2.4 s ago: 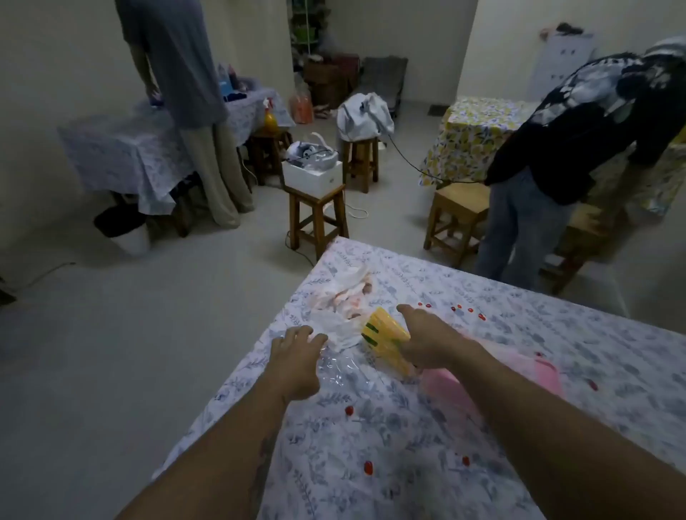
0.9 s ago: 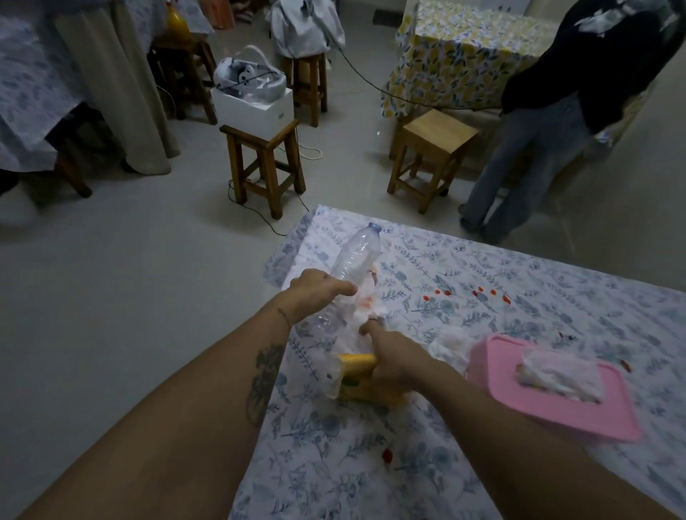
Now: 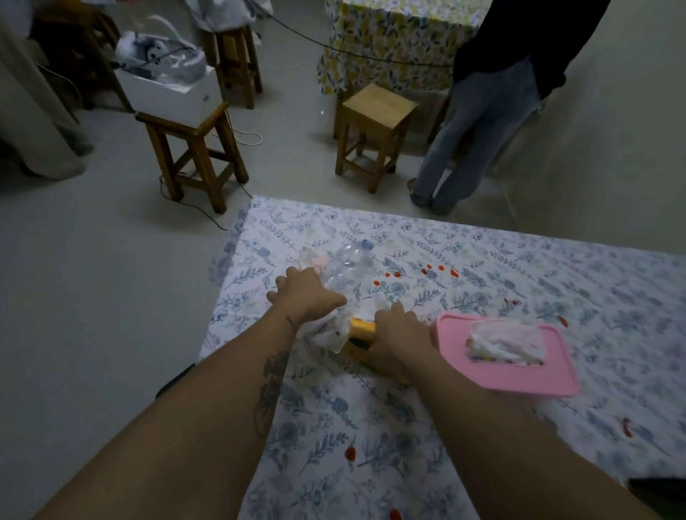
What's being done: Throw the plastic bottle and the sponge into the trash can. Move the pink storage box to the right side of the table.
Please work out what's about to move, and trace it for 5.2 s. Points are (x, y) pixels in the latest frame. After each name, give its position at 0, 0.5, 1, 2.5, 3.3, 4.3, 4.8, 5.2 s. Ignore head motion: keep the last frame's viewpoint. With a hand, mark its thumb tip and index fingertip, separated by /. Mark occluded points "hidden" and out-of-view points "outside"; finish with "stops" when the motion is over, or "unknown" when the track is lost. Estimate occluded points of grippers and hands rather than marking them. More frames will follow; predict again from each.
clear plastic bottle: (340, 281) (286, 284) (203, 362) (176, 392) (139, 455) hidden hidden hidden
yellow sponge with green marks: (367, 339) (355, 342) (315, 386) (191, 396) hidden hidden hidden hidden
crumpled red-stained tissue: (317, 281) (263, 301) (156, 393) (154, 439) (118, 451) hidden hidden hidden
pink tissue storage box: (505, 359) (505, 359) (505, 359) (505, 359) (505, 359) (505, 359) (505, 359) (479, 354)
left hand: (348, 299)/(317, 282) (303, 301)/(281, 296) (227, 377)/(194, 390) (179, 398)/(178, 410) (105, 426)/(125, 416) (279, 491)/(298, 460) (451, 426)/(448, 402) (492, 389)/(443, 343)
right hand: (348, 346)/(378, 328) (364, 347)/(365, 326) (329, 385)/(312, 344) (185, 405)/(196, 399) (124, 421)/(142, 382) outside/(421, 489) (580, 459)/(602, 423) (583, 395)/(584, 367)

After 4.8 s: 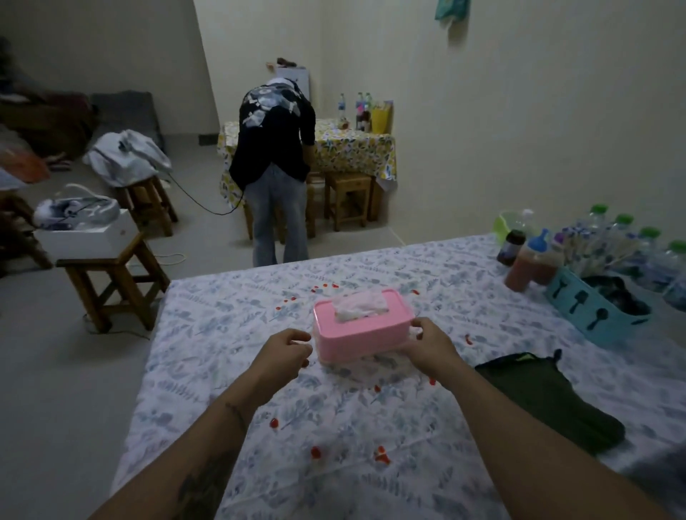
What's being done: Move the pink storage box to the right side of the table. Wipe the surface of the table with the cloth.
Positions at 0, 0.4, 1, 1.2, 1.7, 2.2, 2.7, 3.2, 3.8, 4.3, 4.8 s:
pink tissue storage box: (362, 326) (350, 332) (413, 291) (466, 289) (518, 303) stops
dark green cloth: (552, 399) (552, 399) (552, 399) (552, 399) (552, 399) (552, 399) (546, 400) (514, 414) (406, 412) (422, 417) (375, 417)
left hand: (309, 347)/(310, 340) (341, 326)/(312, 315) (412, 276)/(389, 269) (462, 271)/(442, 263) (514, 282)/(489, 275) (474, 304)/(469, 294) (355, 377)/(336, 360) (280, 408)/(253, 393) (243, 434)/(220, 418) (243, 438)/(221, 419) (243, 441)/(221, 419)
right hand: (393, 341)/(410, 322) (409, 318)/(415, 306) (464, 303)/(466, 280) (514, 305)/(516, 283) (556, 322)/(570, 301) (556, 342)/(555, 323) (510, 406)/(517, 372) (497, 411)/(494, 389) (387, 414)/(380, 384) (405, 421)/(400, 395) (359, 421)/(352, 395)

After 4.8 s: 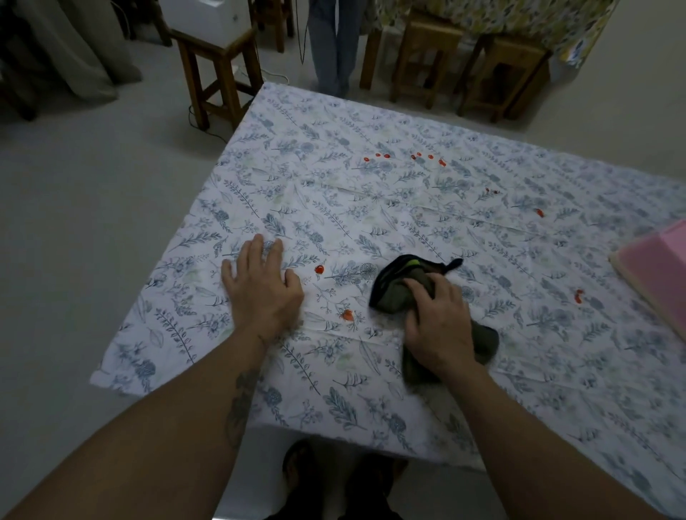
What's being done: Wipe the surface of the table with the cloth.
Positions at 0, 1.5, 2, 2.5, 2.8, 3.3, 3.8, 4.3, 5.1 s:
dark green cloth: (429, 316) (295, 271) (377, 277) (229, 316) (264, 238) (266, 299) (402, 319) (425, 315) (446, 250)
left hand: (288, 271)/(275, 242) (228, 281)/(220, 250) (228, 281)/(217, 250) (150, 317)/(153, 286) (161, 313)/(152, 284) (168, 309)/(155, 281) (267, 275)/(260, 248) (339, 260)/(324, 240) (343, 264)/(324, 236)
right hand: (410, 311)/(412, 284) (276, 262)/(277, 241) (373, 265)/(379, 247) (218, 330)/(201, 308) (253, 233)/(256, 206) (251, 305)/(247, 279) (378, 314)/(383, 278) (398, 314)/(400, 278) (417, 250)/(408, 226)

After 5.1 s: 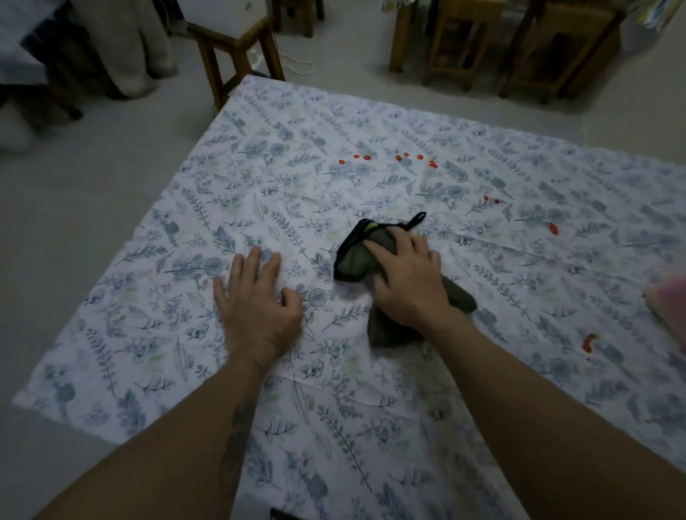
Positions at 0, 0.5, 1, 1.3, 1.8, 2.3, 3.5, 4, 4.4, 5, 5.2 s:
dark green cloth: (399, 281) (400, 280) (291, 231) (313, 183) (343, 169) (292, 132) (408, 192) (385, 187) (482, 182) (425, 145) (475, 161)
left hand: (286, 288)/(274, 254) (285, 284)/(275, 259) (208, 180)/(212, 166) (217, 187)/(212, 169) (219, 185)/(212, 163) (219, 180)/(212, 163) (220, 184)/(213, 167) (301, 155)/(294, 141) (312, 163)/(297, 140) stops
right hand: (377, 274)/(374, 243) (379, 270)/(370, 243) (268, 239)/(262, 208) (290, 170)/(293, 155) (320, 167)/(318, 154) (265, 120)/(268, 107) (390, 186)/(403, 161) (361, 177)/(361, 153) (464, 164)/(475, 144) (405, 129)/(411, 112) (458, 143)/(463, 136)

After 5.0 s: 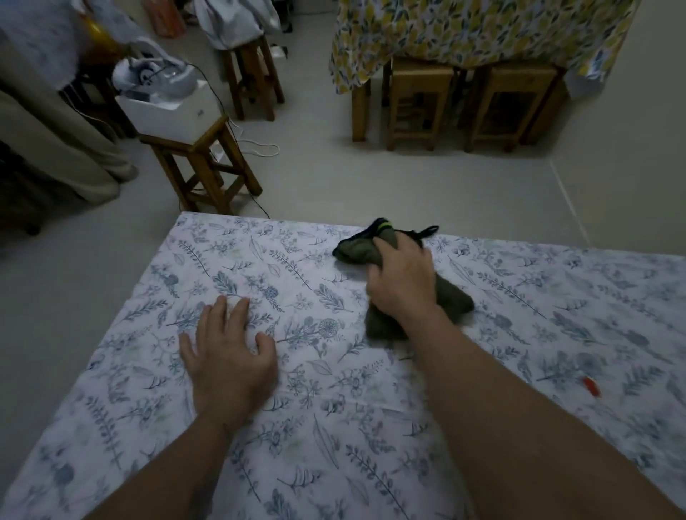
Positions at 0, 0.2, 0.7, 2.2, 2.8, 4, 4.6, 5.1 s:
dark green cloth: (400, 279) (465, 295) (398, 334) (662, 390) (596, 311) (540, 316) (622, 373) outside
left hand: (261, 333)/(241, 298) (260, 333)/(242, 298) (263, 334)/(244, 299) (412, 350)/(389, 309) (411, 350)/(388, 308) (411, 350)/(386, 308) (417, 353)/(391, 310) (399, 377)/(388, 333)
right hand: (372, 264)/(376, 239) (441, 277)/(444, 260) (372, 325)/(373, 295) (644, 381)/(643, 333) (575, 302)/(568, 262) (512, 312)/(496, 278) (602, 361)/(589, 325) (618, 518)/(605, 456)

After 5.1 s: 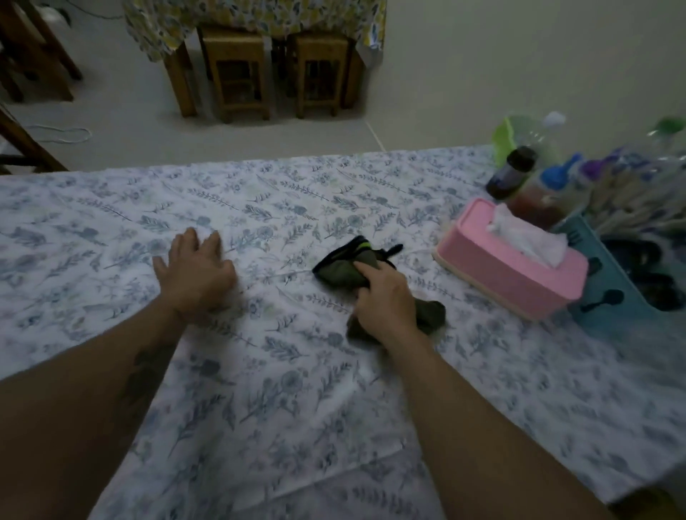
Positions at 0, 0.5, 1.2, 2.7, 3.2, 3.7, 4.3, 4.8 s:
dark green cloth: (373, 292) (401, 372) (460, 374) (588, 418) (510, 424) (571, 417) (406, 451) (385, 481)
left hand: (227, 262)/(214, 238) (289, 328)/(276, 286) (288, 329)/(275, 288) (407, 397)/(382, 350) (403, 392)/(378, 349) (406, 402)/(377, 352) (246, 474)/(226, 423) (246, 478)/(224, 423)
right hand: (365, 286)/(360, 261) (383, 365)/(382, 333) (442, 364)/(441, 335) (575, 413)/(571, 372) (495, 421)/(472, 380) (554, 413)/(541, 374) (390, 454)/(371, 405) (363, 490)/(349, 435)

